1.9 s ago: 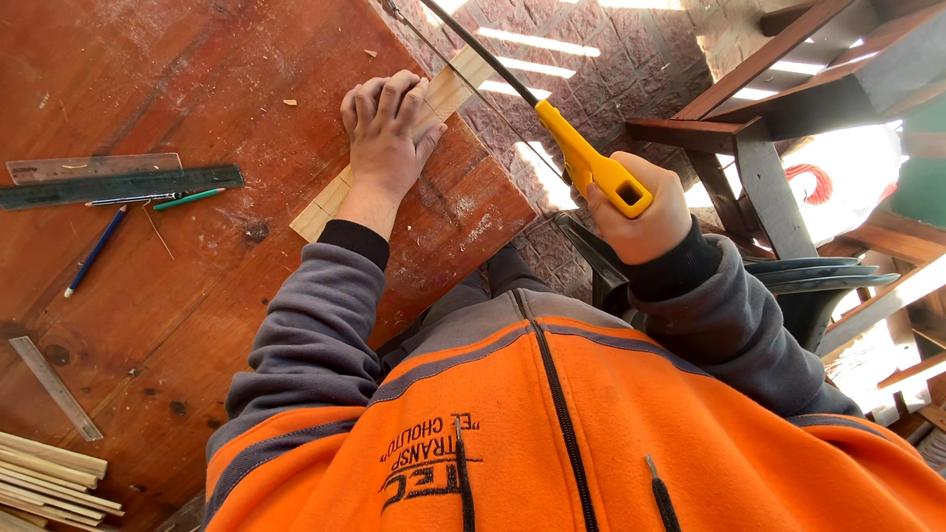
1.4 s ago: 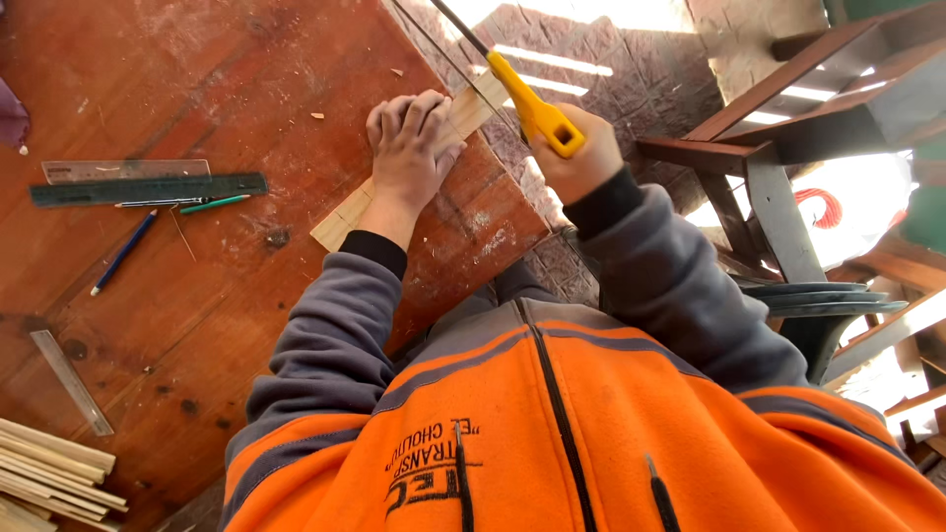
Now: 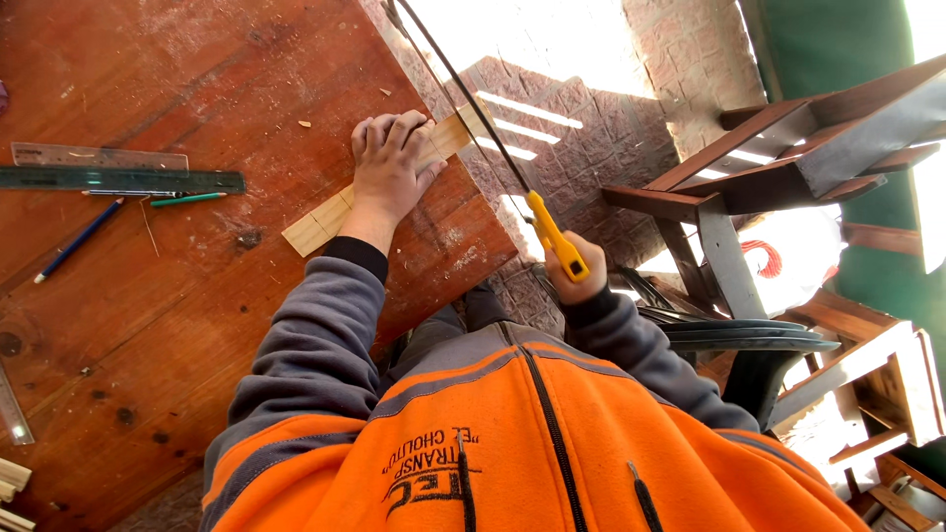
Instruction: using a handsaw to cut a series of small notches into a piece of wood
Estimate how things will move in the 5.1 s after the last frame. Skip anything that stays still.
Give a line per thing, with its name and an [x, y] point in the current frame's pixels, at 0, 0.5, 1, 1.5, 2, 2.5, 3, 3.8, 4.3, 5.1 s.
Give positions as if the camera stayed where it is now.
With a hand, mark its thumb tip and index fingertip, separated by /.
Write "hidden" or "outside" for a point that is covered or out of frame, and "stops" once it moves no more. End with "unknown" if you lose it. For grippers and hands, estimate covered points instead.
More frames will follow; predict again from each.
hacksaw with yellow handle: [531, 197] [521, 160] [437, 44] [460, 64] [519, 166] [553, 217] [535, 157] [466, 82] [534, 190] [535, 189]
right hand: [549, 253]/[556, 264] [573, 246]/[577, 212] [469, 104]/[477, 91] [486, 147]/[497, 128] [537, 219]/[541, 235] [576, 271]/[581, 289] [571, 220]/[577, 242] [501, 152]/[507, 163] [547, 235]/[546, 246] [550, 245]/[551, 254]

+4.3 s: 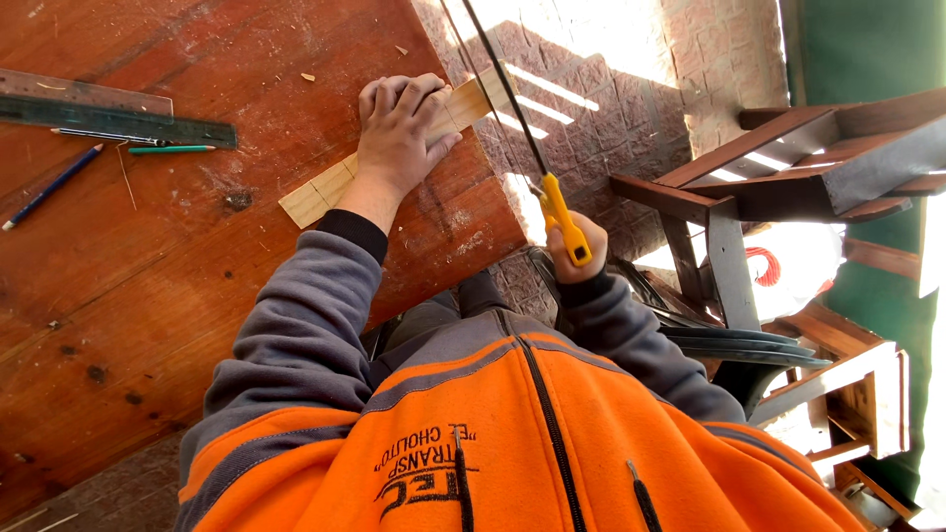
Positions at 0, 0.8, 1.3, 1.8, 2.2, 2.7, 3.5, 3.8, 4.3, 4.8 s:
hacksaw with yellow handle: [548, 179] [551, 178] [537, 189] [537, 177] [511, 83] [547, 167] [506, 76] [528, 143] [559, 226] [497, 95]
left hand: [457, 139]/[446, 94] [455, 147]/[449, 96] [445, 136]/[460, 94] [476, 131]/[457, 94] stops
right hand: [557, 229]/[554, 241] [560, 241]/[560, 251] [542, 252]/[550, 260] [548, 237]/[551, 251] [527, 161]/[532, 180] [554, 229]/[555, 245] [520, 158]/[525, 174] [542, 208]/[548, 224] [564, 272]/[560, 281] [517, 170]/[524, 184]

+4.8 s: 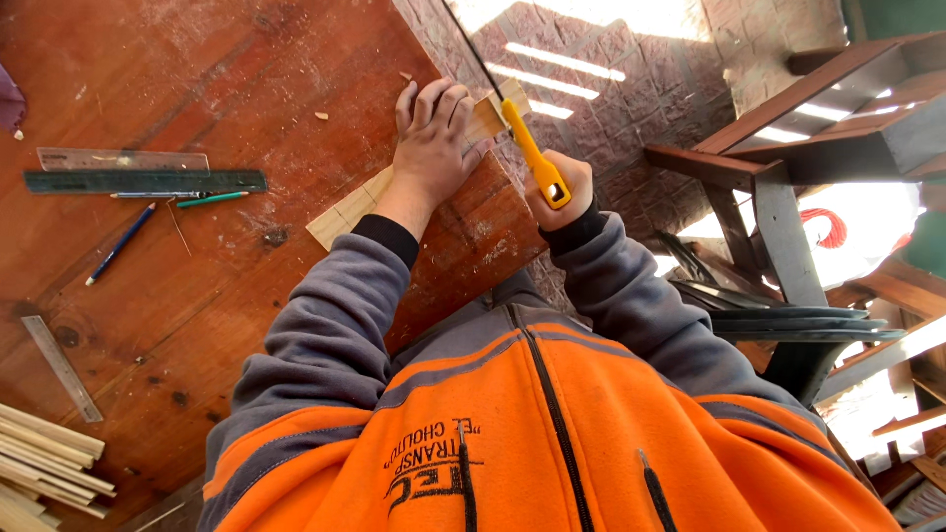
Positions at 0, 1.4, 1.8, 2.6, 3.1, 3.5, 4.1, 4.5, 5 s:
hacksaw with yellow handle: [507, 106] [510, 96] [572, 209] [493, 89] [570, 209] [560, 196] [498, 94] [595, 241] [557, 179]
right hand: [535, 179]/[543, 192] [535, 176]/[540, 187] [587, 254]/[587, 268] [526, 167]/[537, 178] [592, 259]/[593, 271] [583, 253]/[593, 270] [529, 169]/[544, 183] [611, 288]/[612, 297] [577, 234]/[586, 249]

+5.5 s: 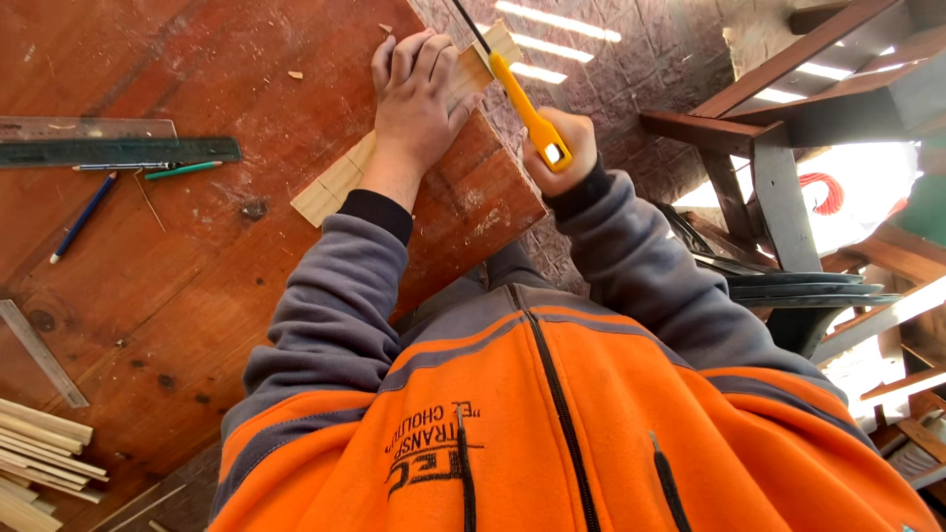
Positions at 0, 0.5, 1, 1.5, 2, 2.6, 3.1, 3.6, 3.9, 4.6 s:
hacksaw with yellow handle: [497, 61] [592, 196] [490, 36] [511, 66] [517, 89] [519, 56] [552, 141] [581, 199] [511, 78] [529, 33]
right hand: [531, 140]/[546, 154] [609, 251]/[611, 266] [527, 128]/[530, 131] [531, 146]/[534, 153] [524, 161]/[528, 166] [535, 143]/[538, 153] [562, 193]/[554, 195] [598, 245]/[595, 255] [546, 160]/[557, 174] [536, 136]/[538, 141]

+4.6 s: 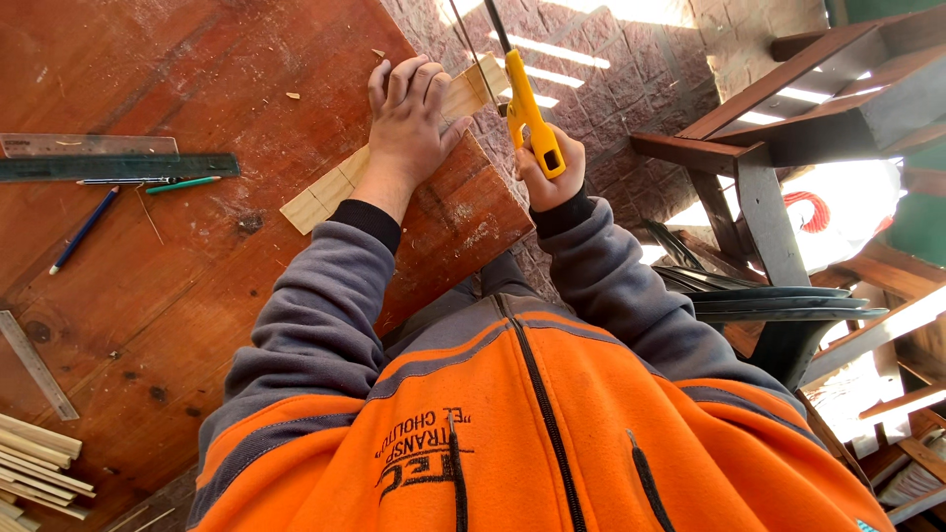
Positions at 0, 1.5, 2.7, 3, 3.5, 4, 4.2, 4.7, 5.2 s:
hacksaw with yellow handle: [511, 58] [510, 107] [533, 126] [463, 64] outside [493, 71] [533, 132] [553, 176] [468, 61]
right hand: [521, 154]/[523, 158] [535, 179]/[540, 192] [582, 221]/[603, 182] [501, 151]/[514, 120] [486, 59]/[495, 54] [528, 154]/[541, 165] [560, 206]/[571, 217] [583, 265]/[613, 231] [497, 143]/[529, 160]

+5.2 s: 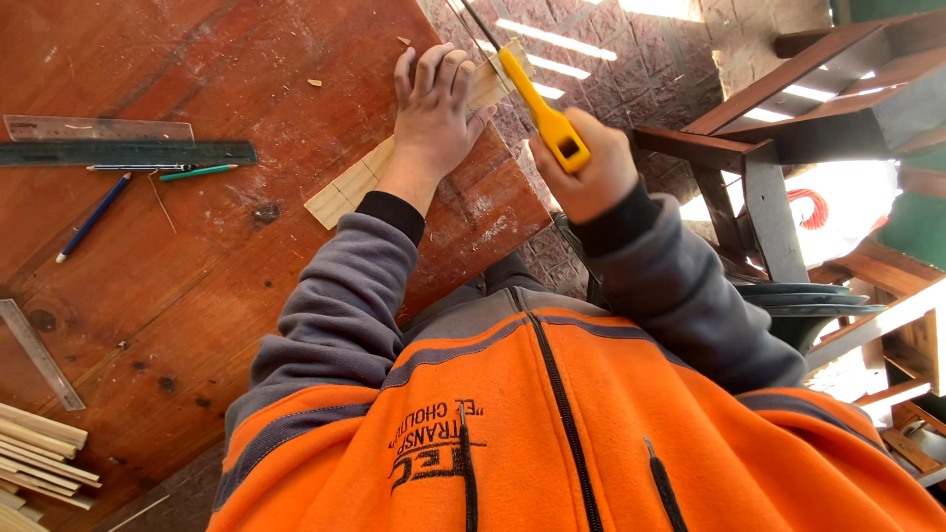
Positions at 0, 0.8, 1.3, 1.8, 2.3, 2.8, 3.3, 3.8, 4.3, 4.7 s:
hacksaw with yellow handle: [506, 56] [522, 47] [581, 178] [609, 141] [482, 2] outside [537, 102] [605, 202] [554, 63] [512, 13]
right hand: [529, 140]/[561, 159] [550, 132]/[565, 154] [604, 248]/[624, 269] [676, 254]/[691, 215] [519, 76]/[532, 52] [518, 69]/[538, 64] [568, 180]/[577, 192] [627, 287]/[643, 273] [616, 158]/[633, 118] [504, 27]/[517, 21]

